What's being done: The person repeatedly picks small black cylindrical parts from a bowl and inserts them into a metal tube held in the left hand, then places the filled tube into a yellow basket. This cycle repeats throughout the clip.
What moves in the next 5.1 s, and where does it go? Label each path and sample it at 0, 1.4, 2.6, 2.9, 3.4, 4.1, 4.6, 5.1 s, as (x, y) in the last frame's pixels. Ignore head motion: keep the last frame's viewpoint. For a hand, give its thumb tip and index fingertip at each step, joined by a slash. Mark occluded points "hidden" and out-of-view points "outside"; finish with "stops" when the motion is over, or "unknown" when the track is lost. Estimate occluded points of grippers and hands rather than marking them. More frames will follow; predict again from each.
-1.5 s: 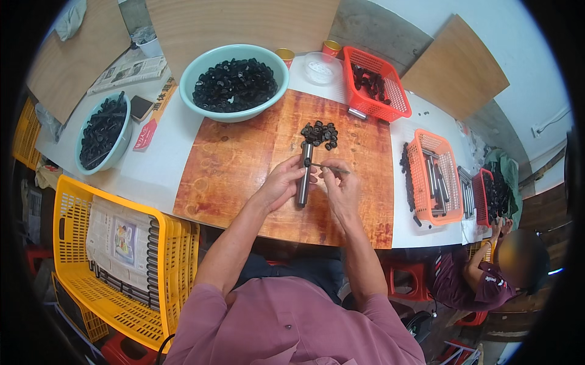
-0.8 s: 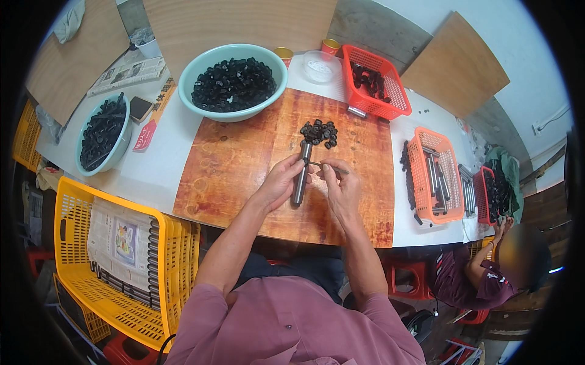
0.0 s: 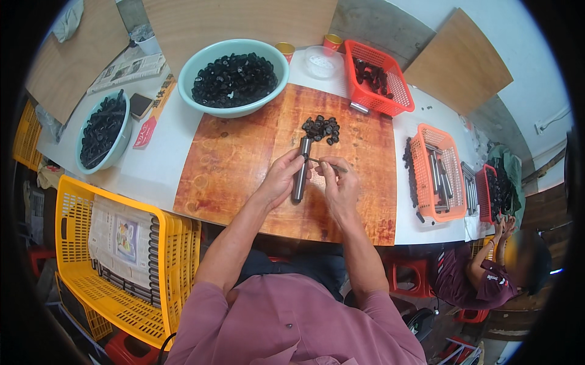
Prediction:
metal tube: (301, 170) (301, 170) (298, 171) (297, 170) (297, 166) (295, 164) (284, 189) (238, 212)
thin metal rod tool: (327, 163) (331, 165) (328, 168) (328, 168) (379, 173) stops
left hand: (301, 156)/(309, 150) (301, 156)/(311, 150) (298, 156)/(309, 151) (297, 154)/(306, 148) (293, 152)/(305, 146) (290, 149)/(299, 146) (278, 173)/(288, 170) (234, 228)/(245, 222)
right hand: (324, 164)/(323, 160) (328, 165)/(325, 163) (325, 167)/(321, 164) (326, 168)/(325, 163) (380, 182)/(378, 174) outside (370, 267)/(376, 264) (308, 241)/(303, 235)

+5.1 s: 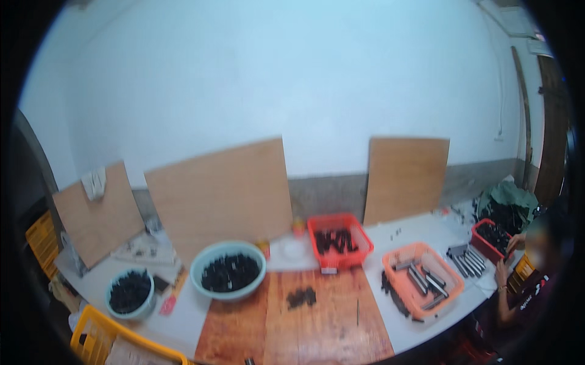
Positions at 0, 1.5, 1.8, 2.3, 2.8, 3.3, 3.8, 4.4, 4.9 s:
metal tube: (250, 361) (252, 348) (256, 348) (259, 347) (278, 329) (285, 316) (279, 316) (278, 318) (296, 310)
left hand: outside (248, 338)/(254, 336) (252, 338)/(258, 338) (255, 339)/(263, 337) (269, 317)/(280, 319) (279, 305)/(287, 302) (274, 305)/(283, 302) (269, 306)/(280, 303) (289, 300)/(300, 298)
right hand: outside (322, 345)/(319, 342) (310, 324)/(307, 319) (306, 318)/(304, 314) (306, 321)/(307, 314) stops

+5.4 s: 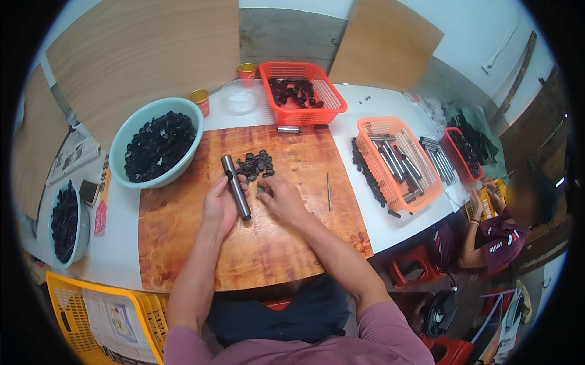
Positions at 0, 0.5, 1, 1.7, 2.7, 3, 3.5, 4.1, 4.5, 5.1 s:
metal tube: (237, 187) (241, 191) (254, 195) (261, 199) (255, 204) (259, 212) stops
small black plastic cap: (261, 190) (260, 190) (270, 177) (264, 187) (260, 191) hidden hidden hidden hidden hidden
left hand: (226, 175)/(238, 166) (232, 178)/(243, 169) (245, 183)/(256, 174) (258, 189)/(264, 177) (252, 187)/(262, 182) (255, 190)/(268, 196) (256, 191)/(268, 202) (258, 190)/(272, 199) (256, 189)/(269, 201) (256, 190)/(269, 203)
right hand: (260, 194)/(263, 185) (261, 195)/(264, 187) (273, 187)/(272, 176) (267, 191)/(266, 179) (261, 194)/(263, 179) (264, 186)/(263, 177) (263, 189)/(262, 179) (268, 185)/(267, 170) (264, 187)/(263, 174) (265, 185)/(263, 173)

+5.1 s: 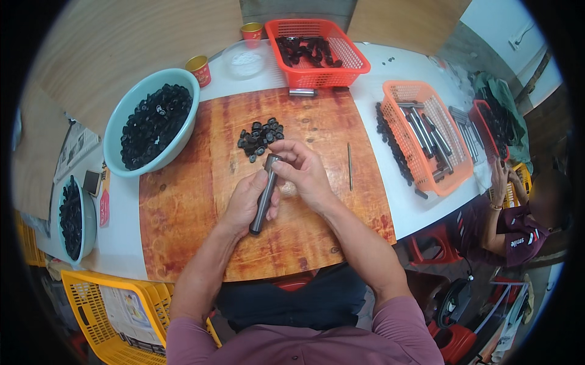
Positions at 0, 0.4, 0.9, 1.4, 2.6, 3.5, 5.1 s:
metal tube: (264, 193) (273, 184) (271, 182) (268, 180) (267, 181) (263, 177) (254, 195)
left hand: (263, 169)/(280, 183) (271, 170)/(285, 176) (270, 170)/(283, 174) (265, 169)/(277, 171) (263, 169)/(275, 174) (264, 173)/(271, 176) (258, 204)/(253, 191)
right hand: (274, 163)/(271, 148) (284, 154)/(280, 138) (285, 152)/(281, 137) (280, 154)/(276, 138) (279, 155)/(274, 137) (277, 148)/(276, 149) (268, 176)/(270, 174)

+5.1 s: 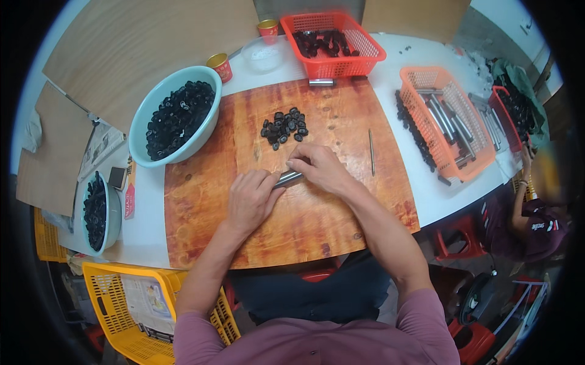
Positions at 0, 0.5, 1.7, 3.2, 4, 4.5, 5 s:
metal tube: (278, 182) (272, 184) (271, 187) (271, 186) (274, 188) (245, 224) (245, 228)
left hand: (282, 191)/(276, 178) (283, 189)/(276, 177) (279, 192)/(272, 182) (281, 190)/(272, 181) (281, 191)/(273, 182) (239, 203)/(252, 209) (238, 207)/(254, 213)
right hand: (292, 163)/(293, 161) (271, 150)/(279, 152) (269, 154)/(276, 155) (273, 151)/(280, 154) (274, 149)/(281, 153) (271, 133)/(278, 143) (257, 157)/(267, 156)

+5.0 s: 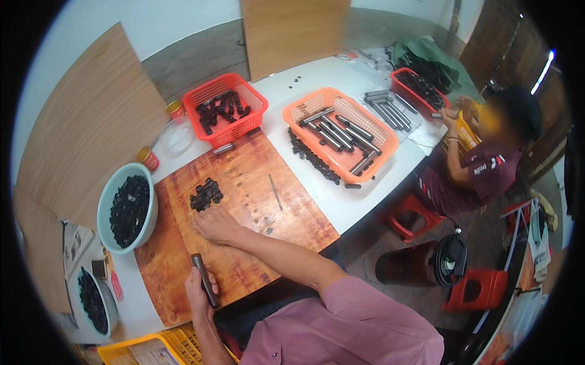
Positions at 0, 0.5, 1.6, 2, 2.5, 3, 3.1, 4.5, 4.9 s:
metal tube: (205, 280) (214, 281) outside (163, 343) (162, 331) (165, 328) (164, 327) (164, 331) hidden
left hand: (193, 266)/(207, 267) (199, 276)/(210, 275) outside (156, 344)/(158, 344) (156, 333)/(160, 336) (163, 328)/(169, 333) (162, 328)/(168, 333) outside outside
right hand: (195, 225)/(202, 222) (208, 218)/(214, 216) (213, 213)/(219, 208) (213, 213)/(219, 209) (212, 212)/(219, 207) (213, 212)/(220, 207) (213, 211)/(220, 207) (212, 217)/(217, 214) (206, 226)/(211, 223)

